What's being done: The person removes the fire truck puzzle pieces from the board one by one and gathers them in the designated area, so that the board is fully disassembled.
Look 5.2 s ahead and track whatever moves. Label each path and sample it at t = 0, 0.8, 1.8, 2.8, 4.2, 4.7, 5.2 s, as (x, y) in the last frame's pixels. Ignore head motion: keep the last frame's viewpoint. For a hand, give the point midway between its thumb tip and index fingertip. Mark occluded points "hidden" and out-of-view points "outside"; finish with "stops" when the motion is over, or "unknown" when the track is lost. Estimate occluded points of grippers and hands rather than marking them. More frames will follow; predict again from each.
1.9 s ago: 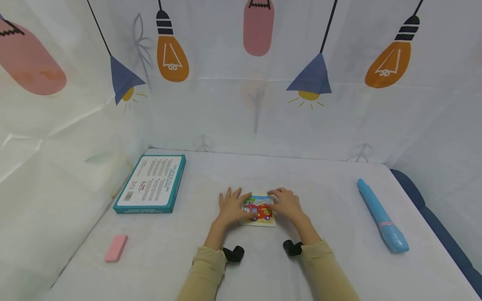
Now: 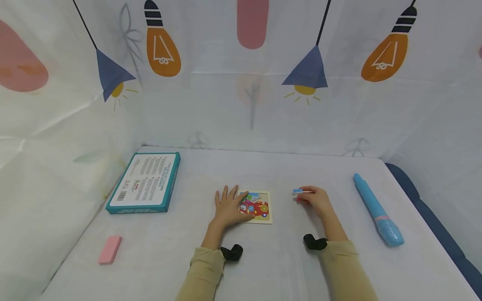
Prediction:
blue sky and ladder corner puzzle piece: (297, 192) (325, 194) (334, 197) stops
blue and green ladder edge puzzle piece: (255, 197) (255, 197) (255, 197) (255, 197) (254, 196) (264, 190) (284, 189)
right hand: (302, 193) (332, 198) (342, 202) (296, 191) (258, 200) (269, 192) (291, 190)

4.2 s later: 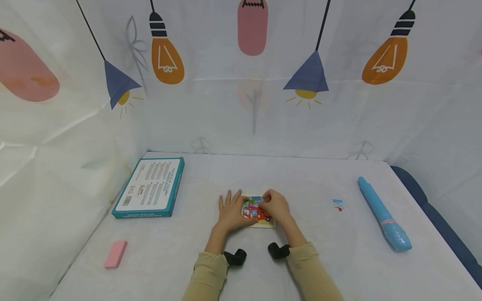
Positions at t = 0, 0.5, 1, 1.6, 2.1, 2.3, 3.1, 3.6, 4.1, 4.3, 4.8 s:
blue and green ladder edge puzzle piece: (257, 200) (267, 194) (288, 193) (312, 200) (322, 201) (323, 200) (322, 199) (324, 200) stops
right hand: (262, 204) (272, 195) (295, 194) (320, 203) (332, 205) (334, 204) (333, 201) (309, 193) (284, 195) (274, 196) (253, 206)

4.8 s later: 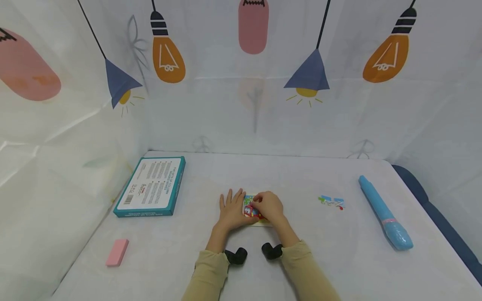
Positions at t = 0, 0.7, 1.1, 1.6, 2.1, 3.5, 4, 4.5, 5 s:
green tree corner puzzle piece: (249, 199) (248, 196) (264, 190) (289, 191) (306, 194) hidden (315, 197) stops
right hand: (254, 205) (253, 201) (268, 192) (294, 194) (312, 197) (304, 194) (277, 201) (269, 212) (270, 210)

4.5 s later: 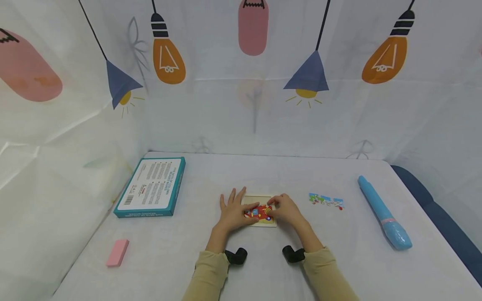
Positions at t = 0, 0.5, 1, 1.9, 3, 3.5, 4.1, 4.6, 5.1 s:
red puzzle piece with yellow hose reel: (268, 209) (269, 206) (269, 206) (298, 198) (336, 210) (341, 210) stops
right hand: (269, 212) (270, 210) (271, 210) (303, 200) (345, 212) (349, 213) (340, 204) (311, 200) (285, 201)

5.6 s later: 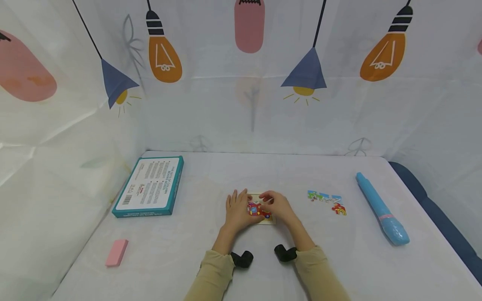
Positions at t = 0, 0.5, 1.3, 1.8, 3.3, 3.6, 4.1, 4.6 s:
red puzzle piece with blue window: (255, 209) (256, 208) (273, 200) (295, 201) (326, 209) stops
right hand: (261, 204) (256, 208) (276, 196) (300, 197) (331, 204) (323, 203) (304, 200) (286, 199)

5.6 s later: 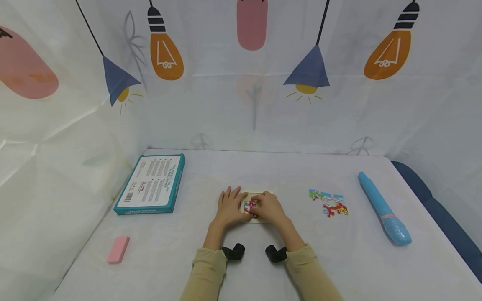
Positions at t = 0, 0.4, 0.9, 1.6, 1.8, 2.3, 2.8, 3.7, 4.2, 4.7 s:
red and white truck cab puzzle piece: (248, 206) (250, 205) (265, 197) (289, 198) (296, 199) (312, 203) (317, 205) stops
right hand: (252, 207) (252, 207) (268, 198) (295, 198) (302, 199) (320, 203) (324, 205) (301, 203) (280, 206) (269, 213)

